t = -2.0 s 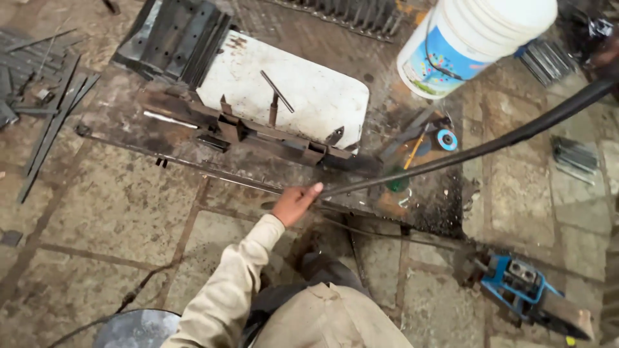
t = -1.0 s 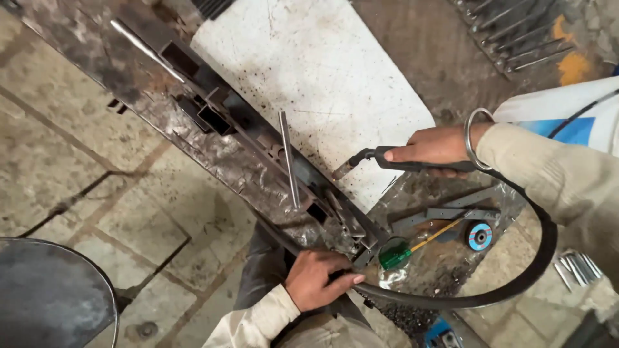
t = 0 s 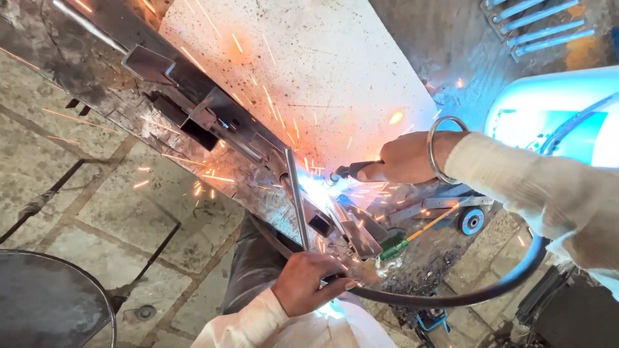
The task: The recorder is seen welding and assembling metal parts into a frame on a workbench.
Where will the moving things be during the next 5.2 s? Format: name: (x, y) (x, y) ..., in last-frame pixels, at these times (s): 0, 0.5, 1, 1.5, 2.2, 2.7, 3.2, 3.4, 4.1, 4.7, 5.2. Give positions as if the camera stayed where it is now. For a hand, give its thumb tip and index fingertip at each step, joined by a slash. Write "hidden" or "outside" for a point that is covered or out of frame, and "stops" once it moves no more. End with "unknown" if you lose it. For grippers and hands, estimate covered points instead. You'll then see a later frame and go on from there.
black welding torch with hose: (362, 171) (361, 164) (353, 168) (348, 170) (351, 165) (352, 164) (360, 161) (366, 162) (385, 164) (385, 170) (386, 169)
left hand: (351, 286)/(342, 279) (353, 286)/(343, 282) (354, 287)/(345, 282) (353, 286)/(344, 284) (352, 285)/(341, 283) (347, 283)/(336, 280) (344, 284)/(335, 279) (342, 285)/(330, 282) (334, 284)/(328, 283) (332, 287)/(323, 282) (326, 282)/(315, 278)
right hand: (359, 177)/(411, 182) (359, 167)/(421, 176) (352, 175)/(401, 176) (350, 173)/(391, 172) (350, 173)/(407, 179) (350, 171)/(405, 179) (354, 165)/(401, 180) (360, 165)/(410, 182) (375, 159)/(408, 183) (376, 164)/(402, 187) (379, 162)/(390, 193)

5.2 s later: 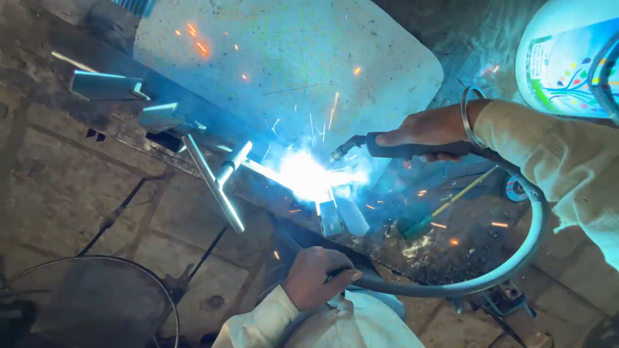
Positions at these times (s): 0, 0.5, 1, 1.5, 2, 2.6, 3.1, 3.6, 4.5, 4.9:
black welding torch with hose: (389, 147) (389, 152) (388, 159) (387, 162) (384, 168) (377, 168) (372, 171) (371, 172) (369, 172) (364, 171)
left hand: (356, 277)/(348, 274) (350, 274)/(341, 273) (341, 270)/(331, 268) (336, 265)/(326, 263) (328, 261)/(316, 260) (321, 257)/(308, 258) (316, 254)/(302, 254) stops
right hand: (377, 143)/(406, 170) (380, 148)/(418, 166) (382, 154)/(407, 177) (380, 158)/(401, 180) (381, 165)/(393, 188) (377, 171)/(382, 188) (372, 177)/(382, 193) (370, 178)/(379, 192) (368, 177)/(378, 193) (364, 181)/(385, 196)

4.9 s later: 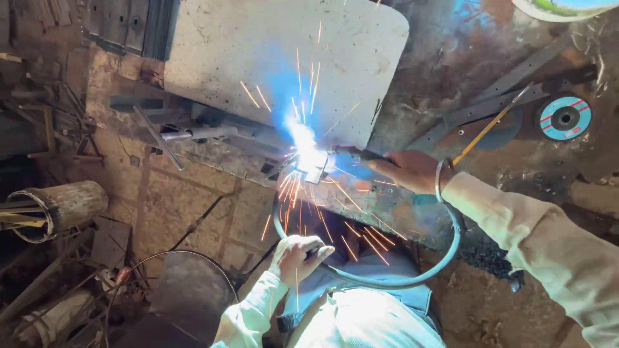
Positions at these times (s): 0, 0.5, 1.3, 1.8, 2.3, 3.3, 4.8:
black welding torch with hose: (372, 159) (378, 156) (379, 154) (382, 159) (416, 135) (332, 239) (331, 205)
left hand: (331, 251)/(320, 252) (332, 250)/(320, 251) (331, 249)/(319, 252) (329, 251)/(319, 251) (318, 241)/(310, 244) (301, 192)/(289, 164) (319, 199)/(300, 172)
right hand: (377, 168)/(408, 180) (379, 163)/(397, 178) (382, 162)/(394, 176) (381, 165)/(395, 180) (421, 143)/(418, 165) (336, 247)/(327, 238) (328, 222)/(319, 225)

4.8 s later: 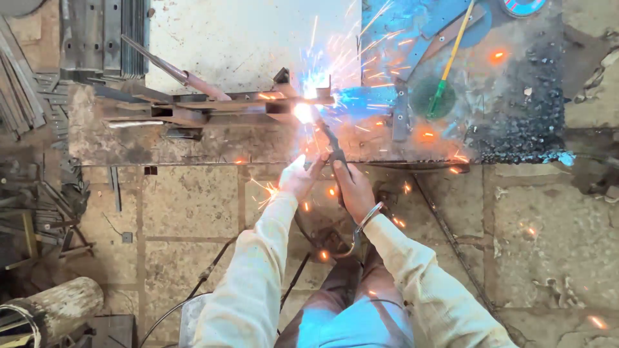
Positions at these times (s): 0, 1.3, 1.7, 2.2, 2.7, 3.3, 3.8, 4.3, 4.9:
black welding torch with hose: (339, 159) (337, 158) (338, 157) (350, 165) (335, 155) (335, 152) (341, 156) (336, 153) (341, 145)
left hand: (325, 158)/(302, 156) (326, 157)/(307, 156) (327, 156)/(303, 152) (328, 153)/(298, 147) (324, 151)/(305, 148) (322, 150)/(297, 144) (327, 150)/(299, 144) (323, 148)/(299, 147) (318, 137)/(302, 131)
right hand: (339, 163)/(335, 178) (338, 164)/(335, 181) (340, 163)/(334, 174) (357, 157)/(343, 169) (340, 160)/(334, 173) (338, 158)/(333, 174) (346, 160)/(334, 170) (340, 158)/(332, 173) (336, 157)/(335, 157)

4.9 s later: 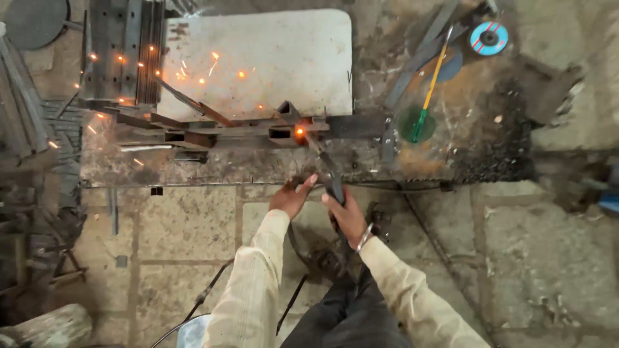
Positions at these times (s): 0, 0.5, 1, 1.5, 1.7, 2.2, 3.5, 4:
black welding torch with hose: (334, 184) (417, 236) (389, 236) (282, 221) (271, 222) (254, 233) (288, 235) (279, 236)
long yellow screwdriver with green handle: (432, 87) (432, 87) (432, 87) (432, 87) (432, 87) (442, 85) (179, 280) (163, 239)
left hand: (314, 178)/(300, 176) (278, 216)/(274, 209) (297, 230)/(297, 216) (301, 231)/(284, 219) (288, 226)/(268, 222) (256, 232)/(259, 230) (280, 198)/(301, 228) (269, 205)/(296, 223)
right hand: (330, 194)/(330, 195) (444, 249)/(390, 247) (414, 263)/(375, 264) (357, 213)/(343, 202) (415, 150)/(408, 154) (420, 111)/(432, 111) (379, 193)/(331, 198) (371, 187)/(311, 176)

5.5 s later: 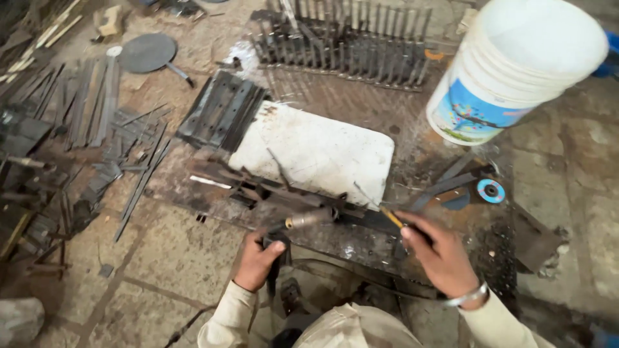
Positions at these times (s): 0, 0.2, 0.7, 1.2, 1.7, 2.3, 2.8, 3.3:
black welding torch with hose: (274, 242) (303, 227) (380, 238) (386, 250) (405, 269) (396, 240) (389, 278) (386, 280)
long yellow screwdriver with green handle: (426, 242) (481, 290) outside outside outside outside outside outside
left hand: (281, 241)/(279, 238) (302, 226)/(304, 222) (389, 252)/(385, 238) (390, 271)/(390, 253) (411, 287)/(404, 262) (416, 238)/(407, 237) (416, 265)/(393, 288) (412, 272)/(390, 294)
right hand: (406, 230)/(400, 213) (452, 272)/(445, 248) outside outside outside outside outside outside

